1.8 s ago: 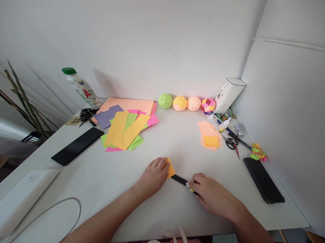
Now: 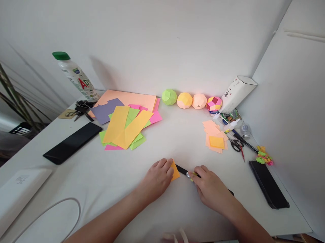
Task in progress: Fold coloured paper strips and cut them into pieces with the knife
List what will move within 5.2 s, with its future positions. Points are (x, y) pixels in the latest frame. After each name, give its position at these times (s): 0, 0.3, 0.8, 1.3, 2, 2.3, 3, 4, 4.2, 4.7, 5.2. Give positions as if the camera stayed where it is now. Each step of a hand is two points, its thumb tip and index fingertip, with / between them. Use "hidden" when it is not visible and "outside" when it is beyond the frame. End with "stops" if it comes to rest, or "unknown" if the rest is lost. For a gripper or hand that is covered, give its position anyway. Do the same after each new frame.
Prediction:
black and green utility knife: (203, 180) (203, 178) (197, 168) (201, 168) (210, 178) (208, 181) (208, 179) (208, 180) (208, 180) (208, 185) (209, 184)
right hand: (202, 183)/(188, 174) (200, 182)/(187, 171) (195, 172)/(185, 163) (199, 166)/(190, 157) (213, 180)/(196, 177) (211, 185)/(194, 182) (210, 182)/(193, 180) (210, 184)/(194, 182) (210, 184)/(194, 182) (210, 189)/(193, 186) (209, 187)/(195, 184)

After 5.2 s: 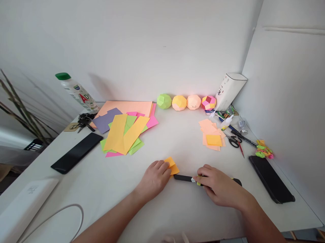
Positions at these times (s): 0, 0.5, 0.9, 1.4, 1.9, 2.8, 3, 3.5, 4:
small folded orange paper: (171, 167) (171, 168) (171, 169) stops
left hand: (169, 171)/(169, 177) (171, 176)/(169, 181) (171, 177)/(170, 183) (168, 174)/(177, 171) (167, 174)/(176, 172) (171, 175)/(177, 171) (170, 175)/(177, 171) (168, 173)/(173, 175) (167, 173)/(170, 179)
right hand: (206, 184)/(193, 183) (207, 184)/(195, 182) (208, 186)/(195, 183) (208, 187)/(196, 183) (207, 187)/(194, 182) (204, 189)/(190, 181) (203, 188)/(190, 180) (204, 186)/(190, 178) (204, 184)/(190, 176)

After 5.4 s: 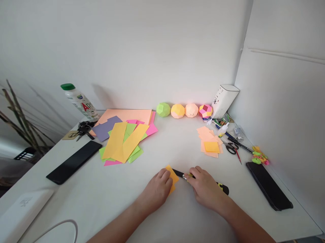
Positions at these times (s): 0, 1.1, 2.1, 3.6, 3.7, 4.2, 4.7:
black and green utility knife: (200, 181) (205, 171) (196, 172) (201, 174) (201, 174) (201, 174) (202, 171)
small folded orange paper: (171, 178) (172, 180) (169, 171) (184, 186) (185, 185) (205, 148) (205, 148)
left hand: (164, 183)/(167, 191) (165, 178)/(168, 184) (166, 183)/(164, 177) (179, 187)/(176, 188) (179, 188)/(176, 189) (131, 150)/(129, 144) (132, 151)/(126, 144)
right hand: (198, 186)/(185, 176) (208, 176)/(192, 169) (199, 179)/(182, 176) (185, 187)/(189, 197) (184, 188)/(190, 197) (204, 160)/(199, 163) (196, 173)/(190, 165)

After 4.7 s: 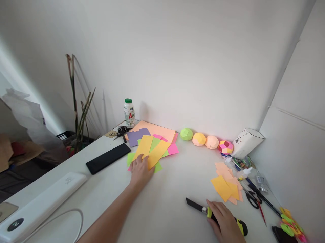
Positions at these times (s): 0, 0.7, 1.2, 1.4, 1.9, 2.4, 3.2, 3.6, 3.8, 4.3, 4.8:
black and green utility knife: (216, 215) (242, 214) stops
orange paper strip: (157, 153) (162, 160) (183, 231) (188, 222) (194, 218) (191, 216) (189, 216) (188, 213) stops
left hand: (151, 166)/(148, 157) (156, 172)/(156, 176) (191, 240)/outside (186, 219)/(184, 232) outside (191, 242)/outside (181, 232)/(185, 226) (182, 232)/(185, 224) (182, 233)/(184, 225) (184, 236)/(184, 226) (184, 233)/(184, 225)
right hand: (210, 215)/(205, 202) (232, 201)/(230, 197) (191, 241)/(181, 237) (199, 240)/outside (203, 219)/(201, 219) (201, 218)/(195, 213) (201, 222)/(194, 212) (201, 221)/(194, 212) (200, 221)/(194, 212) (199, 219)/(193, 204) (198, 218)/(192, 203)

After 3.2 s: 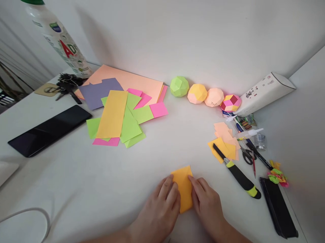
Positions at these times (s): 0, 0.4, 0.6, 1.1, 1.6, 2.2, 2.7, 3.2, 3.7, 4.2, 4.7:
left hand: (173, 200)/(179, 193) (174, 202)/(179, 192) (174, 202)/(177, 192) (177, 203)/(178, 192) (176, 202)/(177, 193) (177, 203)/(178, 191) (177, 204)/(178, 191) (180, 202)/(180, 189) (176, 193)/(180, 189) (187, 206)/(184, 185) (188, 210)/(182, 187)
right hand: (196, 188)/(189, 177) (196, 188)/(189, 178) (195, 188)/(188, 177) (195, 185)/(188, 170) (193, 184)/(187, 169) (193, 184)/(188, 165) (194, 184)/(188, 165) (194, 184)/(187, 167) (195, 185)/(187, 169) (190, 195)/(188, 177) (196, 194)/(199, 172)

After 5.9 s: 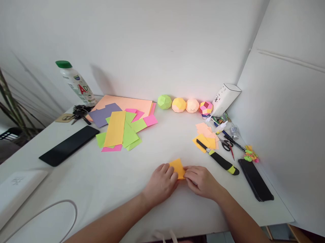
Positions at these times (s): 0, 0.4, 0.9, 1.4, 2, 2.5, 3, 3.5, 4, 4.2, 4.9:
orange paper strip: (177, 169) (181, 183) (177, 196) (171, 185) (174, 180) (175, 176) (175, 176) (175, 176) (175, 176) (175, 175) (169, 192)
left hand: (177, 179)/(173, 182) (180, 185)/(181, 190) (175, 182)/(173, 196) (166, 162)/(164, 174) (165, 170)/(167, 175) (172, 184)/(167, 191) (170, 181)/(166, 187) (170, 181)/(167, 188) (172, 180)/(169, 188) (173, 183)/(172, 184) (172, 173)/(169, 181)
right hand: (189, 178)/(184, 182) (185, 183)/(183, 186) (189, 181)/(189, 184) (189, 180)/(187, 165) (181, 186)/(178, 191) (179, 182)/(180, 186) (180, 176)/(182, 181) (179, 177)/(183, 181) (179, 177)/(182, 181) (181, 176)/(184, 180) (189, 182)/(188, 191)

